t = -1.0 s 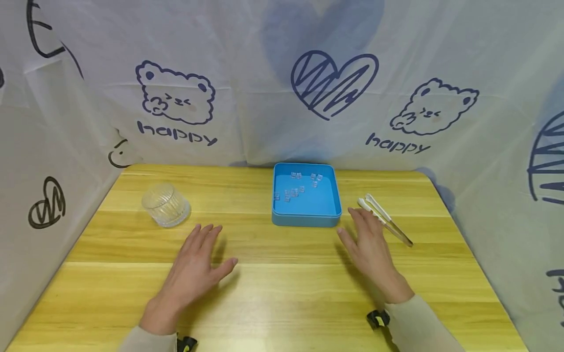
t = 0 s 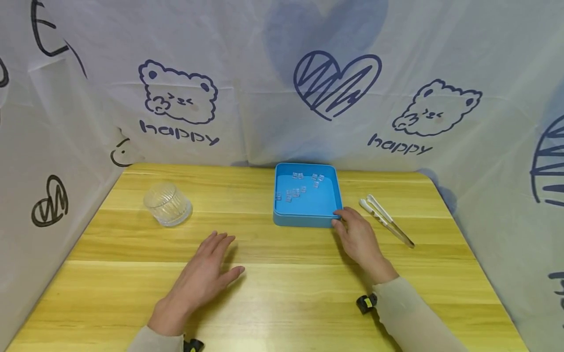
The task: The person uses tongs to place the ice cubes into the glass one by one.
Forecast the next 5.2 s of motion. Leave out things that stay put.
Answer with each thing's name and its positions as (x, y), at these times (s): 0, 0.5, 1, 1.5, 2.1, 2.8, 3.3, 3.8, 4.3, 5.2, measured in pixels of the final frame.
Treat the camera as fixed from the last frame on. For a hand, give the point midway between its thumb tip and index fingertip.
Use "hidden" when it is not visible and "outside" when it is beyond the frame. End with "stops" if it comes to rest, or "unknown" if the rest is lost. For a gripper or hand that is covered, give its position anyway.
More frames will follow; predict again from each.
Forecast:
blue square tray: (308, 196) (305, 197) (297, 205) (288, 214) stops
left hand: (239, 247) (249, 239) (257, 233) (259, 232) (257, 234) (250, 235) (216, 224) (176, 213) (160, 200) (169, 197)
right hand: (330, 215) (328, 219) (322, 226) (315, 234) (314, 240) (316, 236) (299, 232) (268, 246) (250, 252) (241, 248)

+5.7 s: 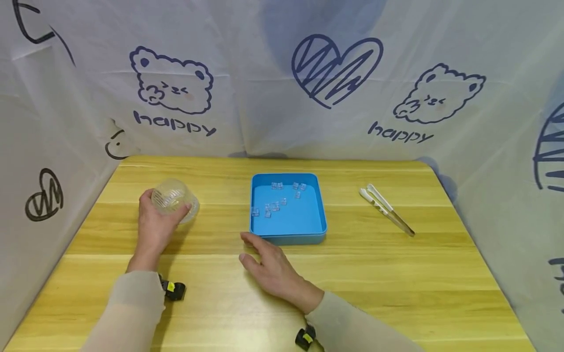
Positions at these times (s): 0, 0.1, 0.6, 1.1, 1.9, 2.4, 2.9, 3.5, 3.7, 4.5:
ribbed clear glass: (175, 201) (178, 204) (191, 215) (209, 233) (235, 253) (255, 260) (269, 264) stops
left hand: (175, 195) (178, 197) (190, 208) (208, 226) (236, 247) (254, 254) (269, 257) (274, 260) (272, 265) (269, 264)

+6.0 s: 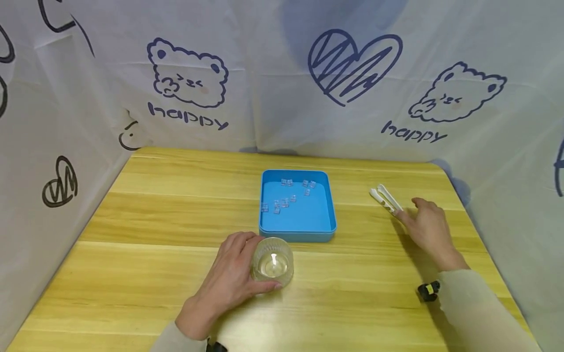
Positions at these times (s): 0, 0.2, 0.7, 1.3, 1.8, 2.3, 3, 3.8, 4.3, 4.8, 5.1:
white-tipped metal tongs: (396, 208) (395, 208) (396, 208) (396, 208) (396, 210) (395, 209) (378, 206) (358, 201) (346, 200) (337, 203) (331, 203)
right hand: (396, 204) (395, 206) (390, 208) (388, 212) (388, 213) (387, 209) (378, 208) (360, 205) (349, 204) (338, 208) (333, 208)

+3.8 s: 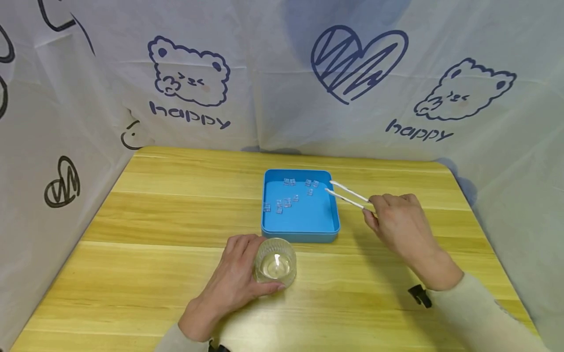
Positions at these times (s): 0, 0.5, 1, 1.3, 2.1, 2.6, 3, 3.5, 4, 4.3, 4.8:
white-tipped metal tongs: (362, 202) (351, 201) (341, 204) (335, 204) (325, 206) (317, 210) (312, 212) stops
right hand: (363, 206) (353, 204) (342, 209) (337, 208) (325, 208) (317, 214) (312, 215) stops

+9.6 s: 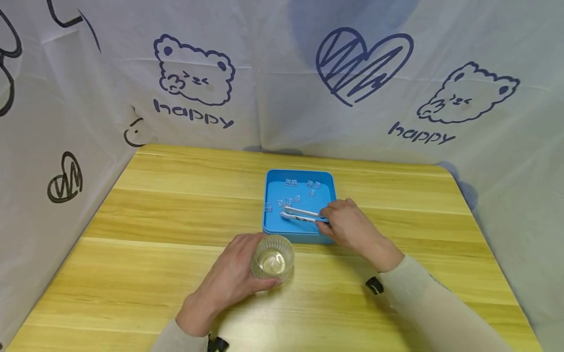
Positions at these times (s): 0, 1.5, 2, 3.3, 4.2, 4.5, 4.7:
white-tipped metal tongs: (318, 217) (323, 219) (321, 231) (312, 253) (313, 252) (313, 249) (318, 238)
small clear ice cube: (285, 211) (288, 209) (283, 220) (272, 249) (275, 264) stops
right hand: (317, 221) (324, 223) (325, 234) (315, 255) (315, 254) (317, 250) (323, 240)

